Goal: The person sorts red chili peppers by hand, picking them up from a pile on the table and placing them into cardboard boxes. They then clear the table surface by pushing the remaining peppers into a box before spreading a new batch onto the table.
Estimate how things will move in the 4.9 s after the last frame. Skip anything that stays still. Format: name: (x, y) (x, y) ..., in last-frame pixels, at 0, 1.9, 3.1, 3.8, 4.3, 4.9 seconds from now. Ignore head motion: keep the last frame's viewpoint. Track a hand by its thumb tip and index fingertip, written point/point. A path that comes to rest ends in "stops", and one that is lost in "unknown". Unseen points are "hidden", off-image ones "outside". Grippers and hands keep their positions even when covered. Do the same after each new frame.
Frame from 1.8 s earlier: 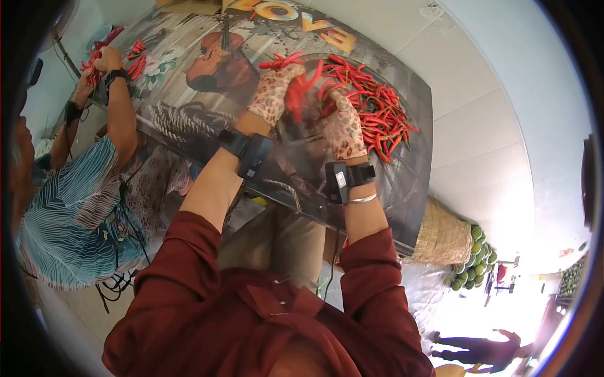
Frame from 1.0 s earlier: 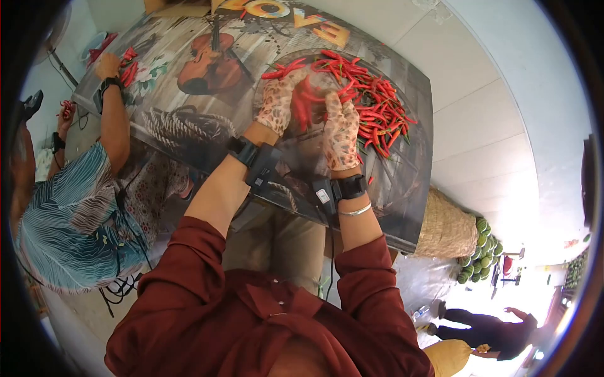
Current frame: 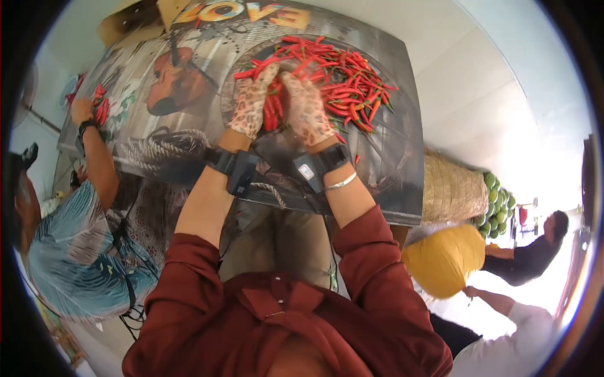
bunch of red chili peppers: (274, 104) (384, 130) (393, 228) (378, 213) hidden hidden
left hand: (266, 82)/(271, 68) (256, 58)/(267, 57) (275, 73)/(274, 66) (289, 93)/(285, 77) (264, 76)/(273, 73) (255, 96)/(262, 89)
right hand: (283, 84)/(278, 73) (383, 121)/(381, 110) (391, 225)/(394, 221) (381, 213)/(389, 210) (423, 206)/(419, 206) (291, 242)/(273, 240)

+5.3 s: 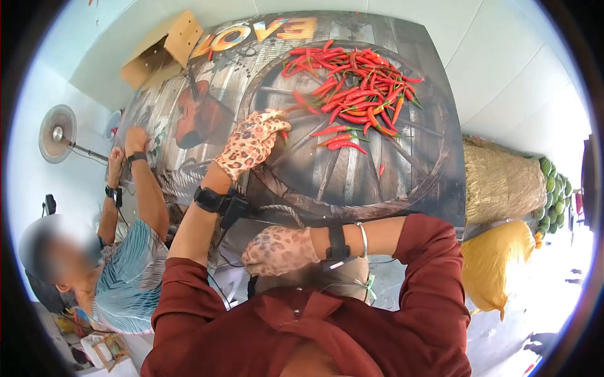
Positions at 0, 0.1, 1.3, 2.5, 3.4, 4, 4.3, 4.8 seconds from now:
bunch of red chili peppers: hidden hidden (305, 60) (301, 73) (289, 87) (263, 86) (245, 90) (297, 109)
left hand: (272, 136)/(286, 127) (282, 131)/(289, 124) (309, 52)/(304, 45) (305, 71)/(297, 47) (293, 100)/(288, 89) (270, 88)/(270, 87) (256, 95)/(251, 99) (303, 128)/(304, 118)
right hand: (257, 273)/(259, 266) (261, 267)/(265, 262) (266, 265)/(264, 260) (269, 264)/(265, 263) (267, 267)/(267, 262) (268, 266)/(262, 263) (263, 161)/(260, 153) (321, 102)/(309, 90)

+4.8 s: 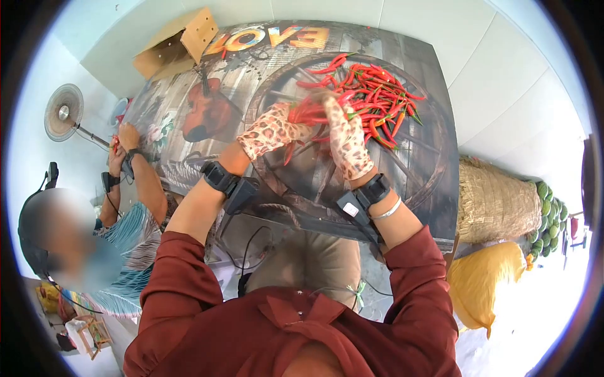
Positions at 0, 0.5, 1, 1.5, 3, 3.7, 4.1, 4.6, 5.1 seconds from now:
bunch of red chili peppers: (304, 115) (289, 101) (331, 106) hidden (458, 292) (420, 275) (413, 255) hidden hidden
left hand: (308, 133)/(309, 124) (304, 108)/(302, 104) (329, 118)/(320, 97) (318, 117)/(306, 90) (325, 201)/(326, 181) (325, 199)/(326, 182) (325, 198)/(329, 183) (321, 197)/(325, 183) (309, 197)/(311, 181)
right hand: (327, 110)/(317, 98) (361, 93)/(346, 85) (327, 108)/(318, 99) (337, 105)/(330, 100) (467, 289)/(471, 276) (420, 267)/(420, 265) (419, 249)/(429, 249) (460, 244)/(452, 244) (348, 216)/(335, 217)

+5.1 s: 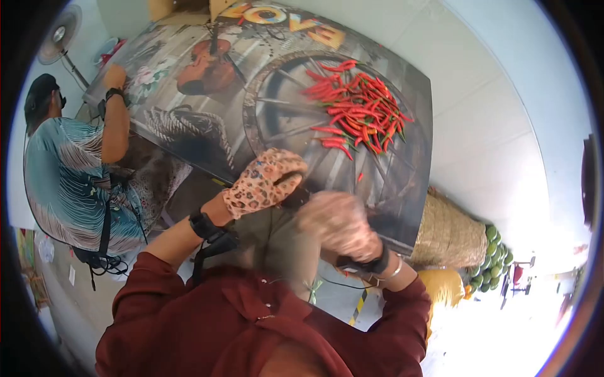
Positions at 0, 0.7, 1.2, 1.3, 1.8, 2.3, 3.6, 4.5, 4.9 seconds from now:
bunch of red chili peppers: hidden hidden hidden hidden hidden hidden (348, 109) (290, 89) (301, 104)
left hand: (296, 181)/(302, 166) (342, 66)/(343, 53) (355, 80)/(343, 68) (353, 83)/(342, 70) (334, 50)/(336, 44) (319, 98)/(329, 75) (349, 122)/(351, 91) (291, 98)/(288, 93) (300, 115)/(294, 95)
right hand: (331, 207)/(321, 205) (239, 229)/(227, 224) (219, 230)/(211, 230) (218, 231)/(210, 231) (230, 226)/(224, 223) (229, 230)/(222, 223) (223, 225)/(221, 224) (236, 216)/(224, 214) (307, 127)/(310, 109)

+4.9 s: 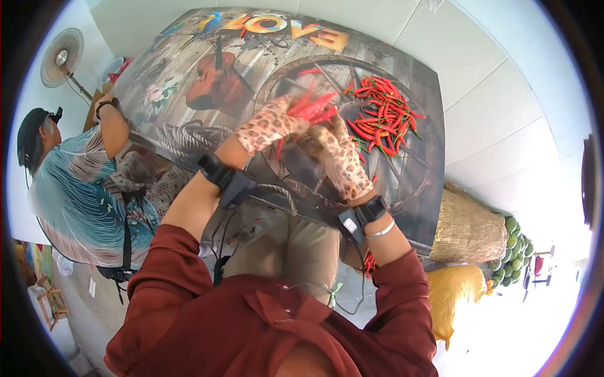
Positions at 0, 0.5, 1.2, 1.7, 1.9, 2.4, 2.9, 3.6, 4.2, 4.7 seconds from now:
bunch of red chili peppers: (310, 111) (335, 121) (345, 127) (457, 213) (459, 265) (397, 259) hidden hidden hidden hidden
left hand: (309, 123)/(303, 102) (320, 145)/(326, 120) (328, 144)/(338, 116) (370, 209)/(373, 164) (366, 240)/(391, 208) (364, 238)/(389, 208) (362, 240)/(386, 206) (283, 144)/(301, 130) (306, 75)/(306, 69) (317, 90)/(318, 77)
right hand: (317, 134)/(319, 115) (333, 118)/(330, 113) (348, 119)/(345, 119) (471, 206)/(468, 194) (473, 260)/(469, 248) (396, 257)/(399, 258) (414, 246)/(411, 246) (456, 134)/(443, 131) (443, 136)/(433, 133) (440, 134)/(432, 131)

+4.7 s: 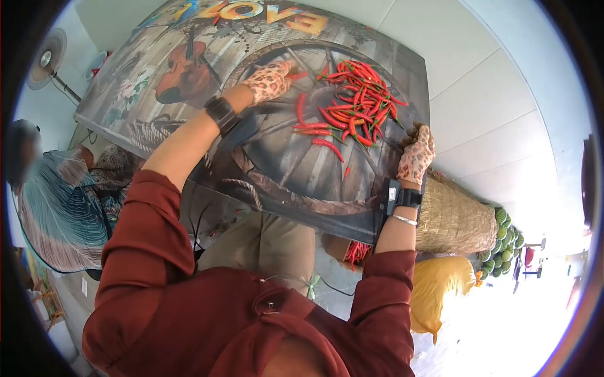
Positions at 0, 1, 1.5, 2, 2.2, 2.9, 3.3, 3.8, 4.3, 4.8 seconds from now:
bunch of red chili peppers: hidden hidden hidden hidden hidden (387, 115) (397, 114) (393, 121) (410, 135) (419, 149)
pile of red chili peppers: (360, 100) (363, 99) (365, 99) (364, 98) (362, 96) (357, 85) stops
left hand: (290, 81)/(292, 66) (333, 130)/(347, 98) (334, 132)/(346, 104) (333, 126)/(337, 112) (333, 110)/(331, 91) (376, 124)/(370, 96) (384, 135)/(393, 97) (381, 145)/(387, 101) (354, 122)/(360, 97) (326, 165)/(346, 159)
right hand: (425, 127)/(416, 124) (419, 125)/(412, 120) (416, 124)/(412, 120) (413, 123)/(407, 121) (412, 120)/(404, 115) (391, 118)/(389, 99) (391, 118)/(387, 102) (385, 120)/(385, 107) (418, 124)/(414, 118) (434, 143)/(436, 136)

